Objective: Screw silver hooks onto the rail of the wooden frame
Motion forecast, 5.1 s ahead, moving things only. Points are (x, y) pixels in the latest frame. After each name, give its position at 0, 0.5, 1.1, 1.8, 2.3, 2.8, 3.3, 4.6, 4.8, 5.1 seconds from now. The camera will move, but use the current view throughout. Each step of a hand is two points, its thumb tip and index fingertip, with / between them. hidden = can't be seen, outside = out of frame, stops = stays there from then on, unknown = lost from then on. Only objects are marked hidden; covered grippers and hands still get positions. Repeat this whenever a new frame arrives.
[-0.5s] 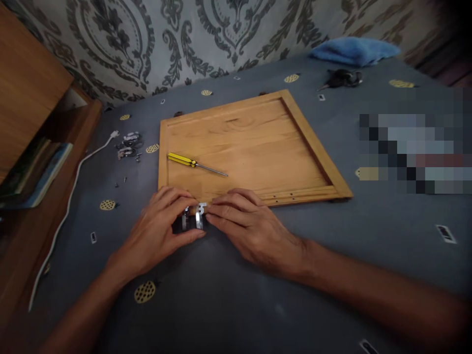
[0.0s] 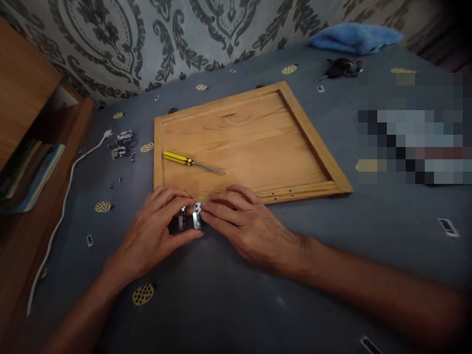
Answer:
right hand: (211, 222)/(200, 217) (212, 221)/(201, 216) (210, 224)/(199, 218) (210, 224)/(198, 218) (212, 223)/(198, 217) (209, 227)/(199, 222) (209, 227)/(199, 221) (215, 223)/(207, 223) stops

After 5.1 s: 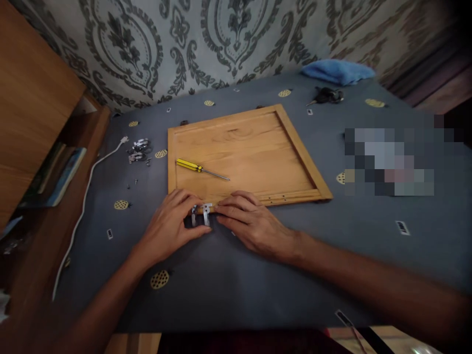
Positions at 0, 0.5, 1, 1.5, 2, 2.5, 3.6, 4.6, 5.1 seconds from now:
left hand: (208, 225)/(205, 208) (209, 225)/(202, 212) (209, 222)/(203, 211) (208, 227)/(202, 208) (208, 224)/(205, 209) (208, 223)/(206, 208) (206, 223)/(207, 206) (126, 176)/(130, 177) (137, 182)/(140, 185)
right hand: (224, 221)/(215, 221) (222, 223)/(206, 215) stops

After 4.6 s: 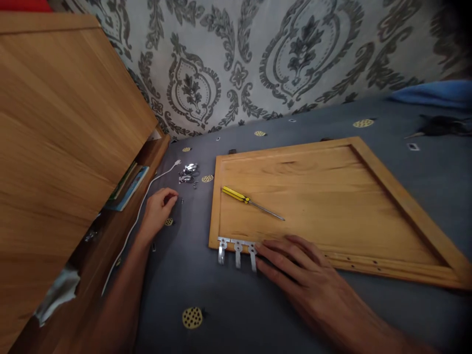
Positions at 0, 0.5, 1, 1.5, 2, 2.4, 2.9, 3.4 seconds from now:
small metal screw: (181, 200) (177, 197) (171, 195) (189, 206) (188, 211) stops
left hand: (175, 196)/(178, 197) (183, 203)/(185, 206) (170, 194)/(172, 195) (187, 209)/(188, 208) (189, 212)/(187, 213) stops

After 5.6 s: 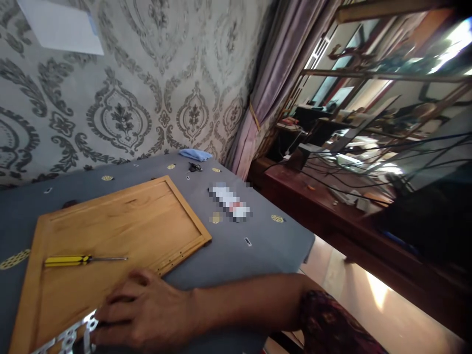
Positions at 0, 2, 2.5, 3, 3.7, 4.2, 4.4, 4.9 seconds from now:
small metal screw: hidden hidden hidden hidden (74, 311) (83, 312) (85, 311) (88, 313)
right hand: (121, 326)/(93, 338) (119, 330)/(95, 336) (119, 335)/(96, 335) (111, 333)/(94, 333) stops

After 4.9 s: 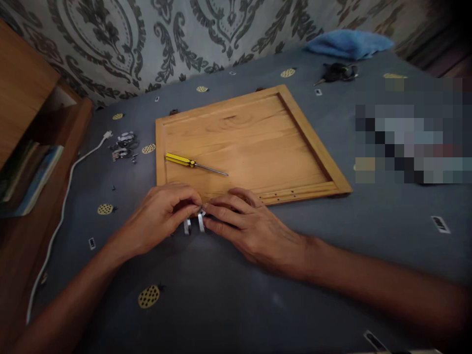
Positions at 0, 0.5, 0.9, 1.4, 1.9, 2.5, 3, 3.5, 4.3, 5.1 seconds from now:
silver triple hook strip: (187, 222) (188, 223) (188, 223) (187, 222) (187, 218) (187, 223) (196, 221) stops
left hand: (197, 203)/(200, 211) (199, 204)/(201, 211) (200, 204)/(203, 211) (196, 202)/(198, 206) (207, 232)/(201, 206) (202, 235)/(202, 211) (200, 231)/(205, 212) (199, 227)/(207, 214) (204, 230)/(205, 217) (205, 232)/(204, 218)
right hand: (217, 229)/(202, 223) (217, 228)/(202, 222) (218, 228)/(202, 221) (216, 228)/(202, 223) (216, 230)/(201, 222) (216, 229)/(202, 223) (218, 228)/(201, 223) (221, 225)/(199, 222) (225, 213)/(195, 188) (225, 214)/(192, 194)

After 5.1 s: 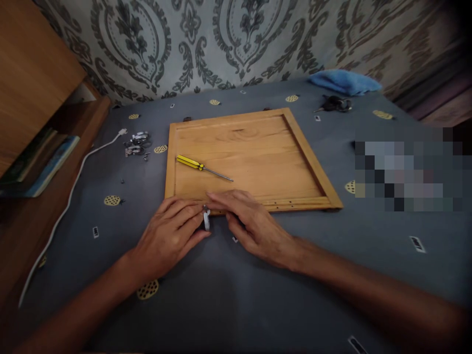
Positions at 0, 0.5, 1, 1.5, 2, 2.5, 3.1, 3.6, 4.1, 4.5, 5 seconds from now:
yellow-handled screwdriver: (200, 166) (200, 166) (200, 166) (200, 161) (231, 175) (229, 186) (227, 181) (218, 182) (200, 175) (206, 178) (204, 178)
right hand: (229, 215)/(204, 192) (229, 215)/(205, 190) (228, 196)/(207, 183) (199, 164)/(196, 162) (216, 173)/(220, 173) (215, 189)/(219, 192) (215, 184)/(217, 186) (199, 185)/(211, 184) (186, 185)/(191, 181) (183, 198)/(199, 186) (183, 192)/(202, 187)

